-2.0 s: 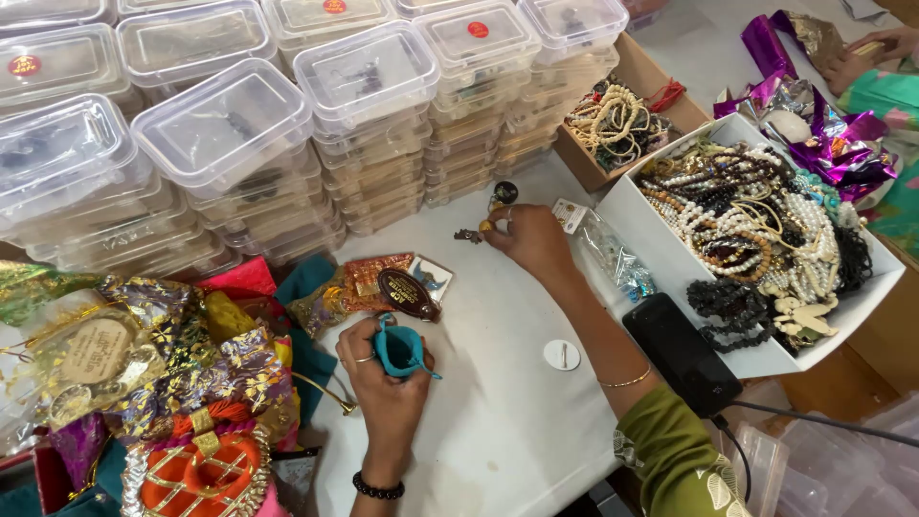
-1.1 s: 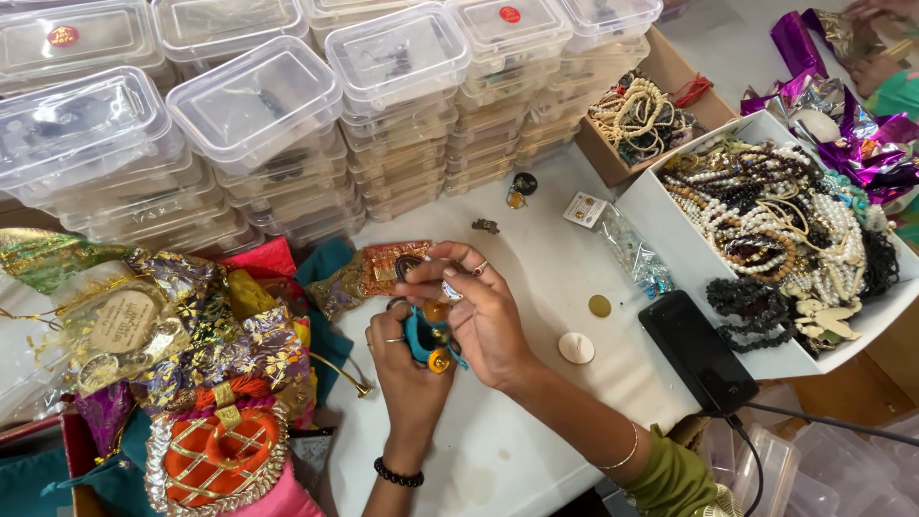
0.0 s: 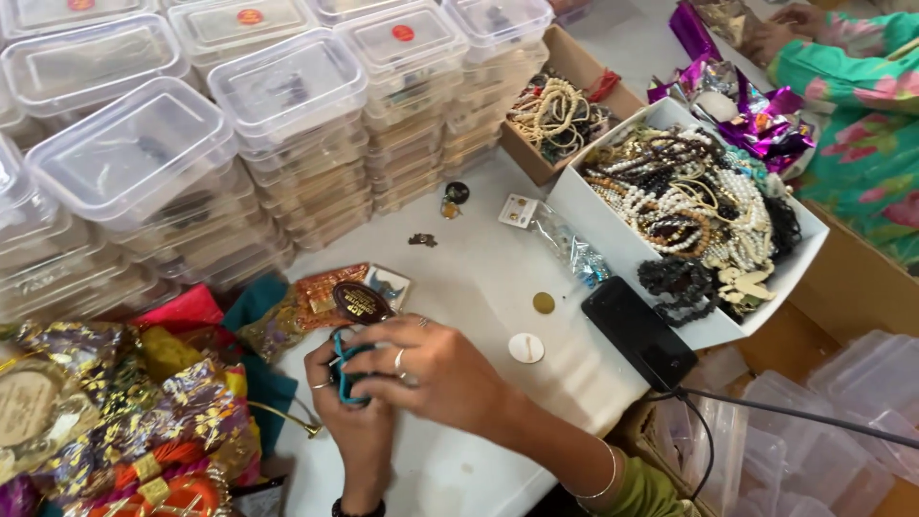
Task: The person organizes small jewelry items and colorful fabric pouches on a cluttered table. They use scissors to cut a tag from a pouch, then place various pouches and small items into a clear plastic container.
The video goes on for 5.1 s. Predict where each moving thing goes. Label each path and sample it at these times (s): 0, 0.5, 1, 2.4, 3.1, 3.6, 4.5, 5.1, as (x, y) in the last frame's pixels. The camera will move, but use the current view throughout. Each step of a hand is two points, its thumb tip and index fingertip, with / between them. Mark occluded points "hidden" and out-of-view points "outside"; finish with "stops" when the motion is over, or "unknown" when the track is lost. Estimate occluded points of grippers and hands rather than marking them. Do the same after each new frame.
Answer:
teal drawstring pouch: (349, 371) (343, 375) (368, 379) (263, 409) (276, 398) (304, 390) stops
round white badge: (526, 348) (526, 348) (526, 348) (518, 365) (376, 295) stops
gold coin-shaped badge: (543, 303) (543, 308) (376, 376) hidden hidden hidden hidden hidden
left hand: (384, 371)/(344, 343) (371, 358)/(334, 345) (399, 367)/(359, 348) (265, 392)/(221, 379) (286, 378)/(252, 364) (327, 372)/(289, 359) (326, 370)/(293, 358) (331, 368)/(300, 354)
right hand: (369, 382)/(359, 363) (542, 314)/(540, 296) (394, 358)/(391, 341) (506, 363)/(517, 351) (382, 366)/(378, 355) (422, 247)/(424, 236) (450, 223)/(450, 215) (443, 195)/(444, 187)

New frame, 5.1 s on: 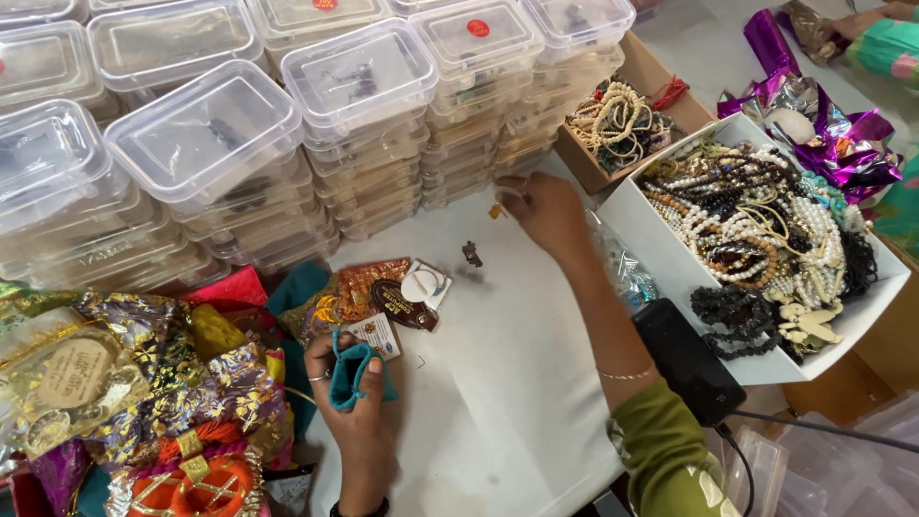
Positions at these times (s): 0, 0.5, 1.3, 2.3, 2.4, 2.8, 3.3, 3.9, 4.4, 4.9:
teal drawstring pouch: (352, 375) (348, 376) (391, 379) (406, 376) (407, 375) (400, 377) stops
round black keychain: (508, 192) (430, 347) stops
small yellow pin: (495, 211) (541, 190) hidden (424, 306) (416, 348) (402, 372) (397, 364) hidden hidden hidden
left hand: (375, 360)/(345, 342) (365, 359)/(340, 341) (418, 365)/(387, 344) (432, 382)/(398, 350) (432, 380)/(396, 351) (427, 379)/(393, 340) (425, 370)/(391, 340) (417, 362)/(390, 345) (417, 368)/(387, 347) (417, 369)/(398, 354)
right hand: (499, 194)/(500, 185) (543, 197)/(539, 201) (471, 263)/(471, 249) (434, 282)/(423, 285) (419, 331)/(411, 330) (405, 339)/(388, 338) (411, 363)/(411, 349) (441, 330)/(425, 329) (438, 336)/(422, 318) (430, 338)/(419, 318)

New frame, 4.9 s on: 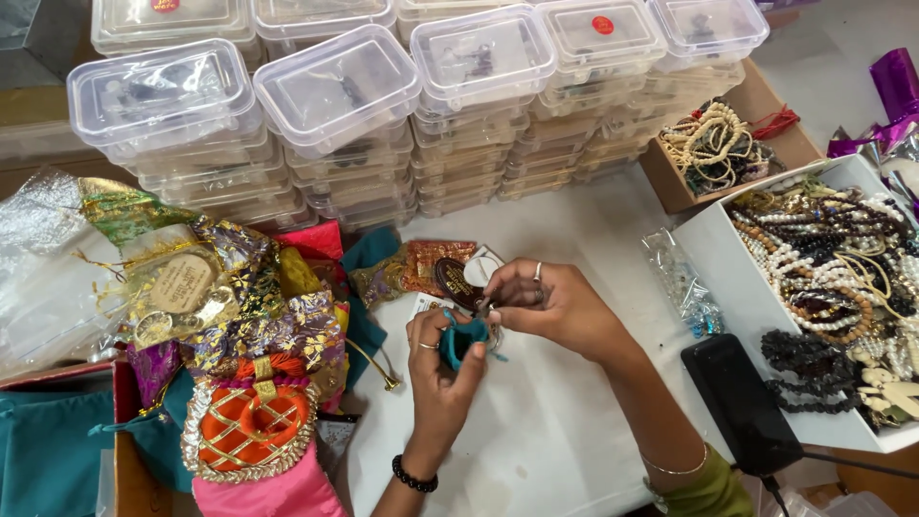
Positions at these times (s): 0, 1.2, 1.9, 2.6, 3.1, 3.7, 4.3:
teal drawstring pouch: (461, 342) (451, 353) (471, 342) (463, 331) (464, 334) (195, 295) (182, 293)
red and gold brocade pouch: (429, 263) (429, 263) (429, 263) (429, 263) (429, 263) (429, 263) (464, 260)
brown oval keychain with gold lettering: (455, 280) (455, 280) (455, 280) (455, 280) (455, 280) (455, 280) (550, 248)
round white badge: (480, 270) (480, 270) (480, 270) (480, 270) (480, 270) (487, 282) (586, 251)
square white card with pin: (488, 260) (488, 260) (488, 260) (488, 260) (488, 260) (501, 277) hidden
left hand: (480, 343)/(465, 325) (413, 324)/(435, 315) (439, 327)/(459, 318) (392, 327)/(415, 322) (473, 354)/(458, 317) (148, 300)/(131, 267) (467, 280)/(453, 271)
right hand: (498, 316)/(491, 295) (495, 375)/(501, 354) (452, 378)/(462, 313) (528, 324)/(523, 320) (534, 288)/(515, 293) (514, 288)/(509, 277) (567, 264)/(573, 230)

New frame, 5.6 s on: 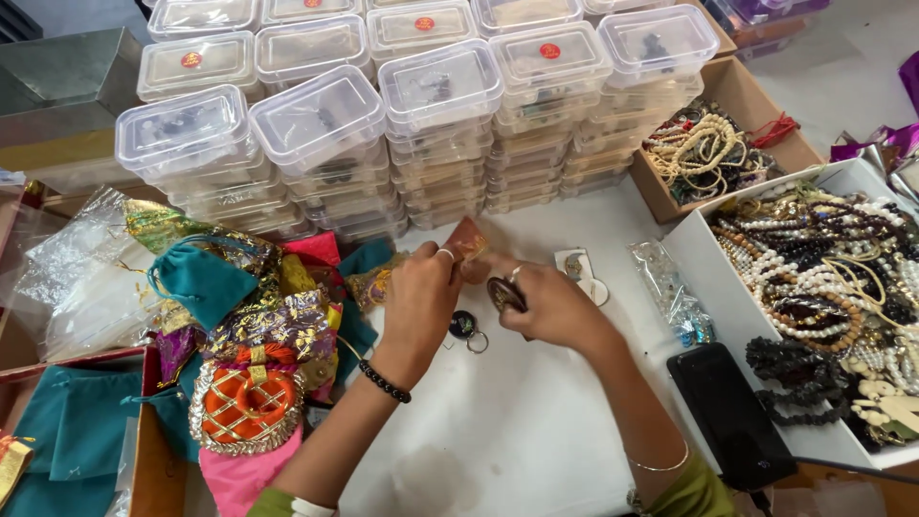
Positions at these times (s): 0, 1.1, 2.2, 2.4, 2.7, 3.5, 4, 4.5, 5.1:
red and gold brocade pouch: (467, 244) (476, 262) (454, 275) (459, 274) (420, 270) (429, 271) (428, 266) (408, 307) (481, 308)
square white card with pin: (573, 266) (573, 266) (573, 266) (571, 268) (567, 271) (488, 317) (484, 285) hidden hidden
left hand: (459, 268)/(449, 269) (451, 293)/(448, 286) (491, 302)/(488, 292) (437, 273)/(442, 270) (398, 247)/(401, 243) (450, 304)/(444, 296) (447, 305)/(441, 294) (463, 308)/(461, 298) (426, 304)/(412, 284)
right hand: (510, 316)/(485, 267) (533, 290)/(523, 271) (494, 290)/(496, 266) (542, 257)/(546, 244) (552, 287)/(569, 256) (496, 305)/(494, 300) (486, 284)/(486, 280) (475, 305)/(473, 282) (518, 297)/(508, 268)

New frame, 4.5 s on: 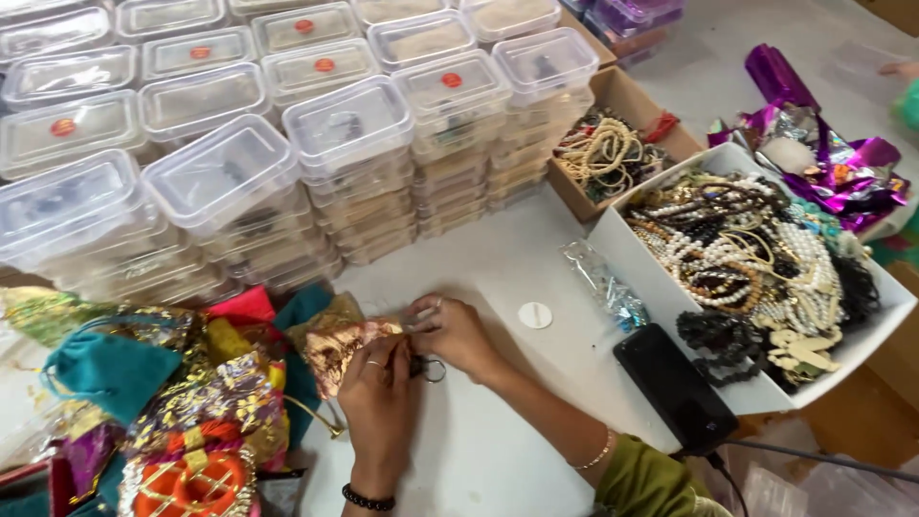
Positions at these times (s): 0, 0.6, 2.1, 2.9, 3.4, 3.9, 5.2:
red and gold brocade pouch: (345, 355) (417, 343) (399, 315) (409, 282) (402, 294) (400, 309) (396, 297)
square white card with pin: hidden hidden (485, 268) (485, 268) (485, 268) (485, 265) (436, 297)
left hand: (400, 348)/(396, 338) (360, 353)/(341, 335) (379, 326)/(385, 310) (426, 345)/(409, 342) (436, 356)/(423, 345) (447, 341)/(412, 325) (426, 325)/(418, 315)
right hand: (414, 340)/(408, 316) (455, 324)/(440, 296) (428, 323)/(419, 320) (438, 307)/(443, 309) (431, 311)/(429, 311) (493, 270)/(506, 247) (452, 286)/(452, 276)

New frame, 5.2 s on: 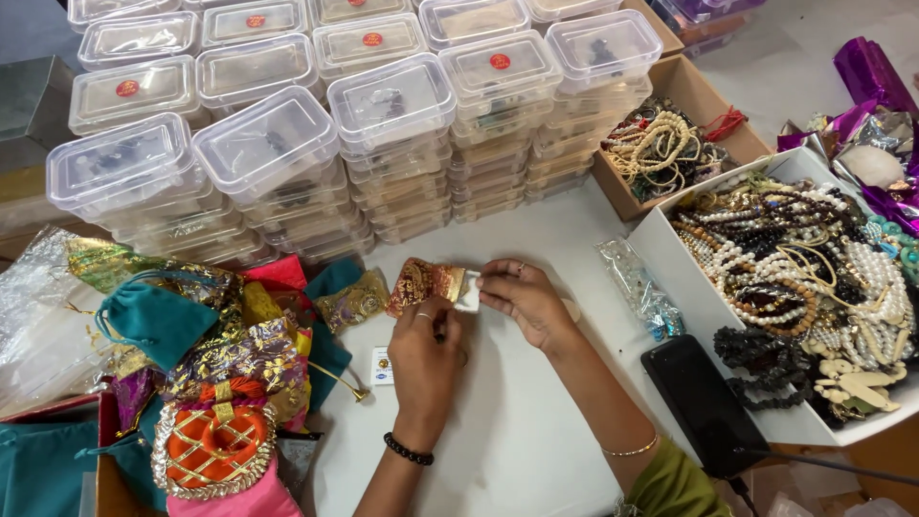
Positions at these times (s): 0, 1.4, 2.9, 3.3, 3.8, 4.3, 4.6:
red and gold brocade pouch: (427, 286) (418, 314) (432, 289) (441, 294) (440, 294) (423, 286) (438, 288)
round white badge: (559, 316) (559, 316) (559, 316) (554, 318) (561, 303) (519, 296) (491, 303)
left hand: (453, 316)/(447, 306) (470, 330)/(460, 322) (471, 328)/(461, 323) (489, 321)/(447, 291) (468, 299)/(464, 296) (478, 291)/(463, 280) (469, 285)/(464, 278)
right hand: (485, 280)/(486, 270) (461, 309)/(456, 300) (473, 303)/(480, 240) (535, 344)/(552, 300) (553, 314)/(552, 290) (531, 292)/(539, 273) (508, 299)/(516, 283)

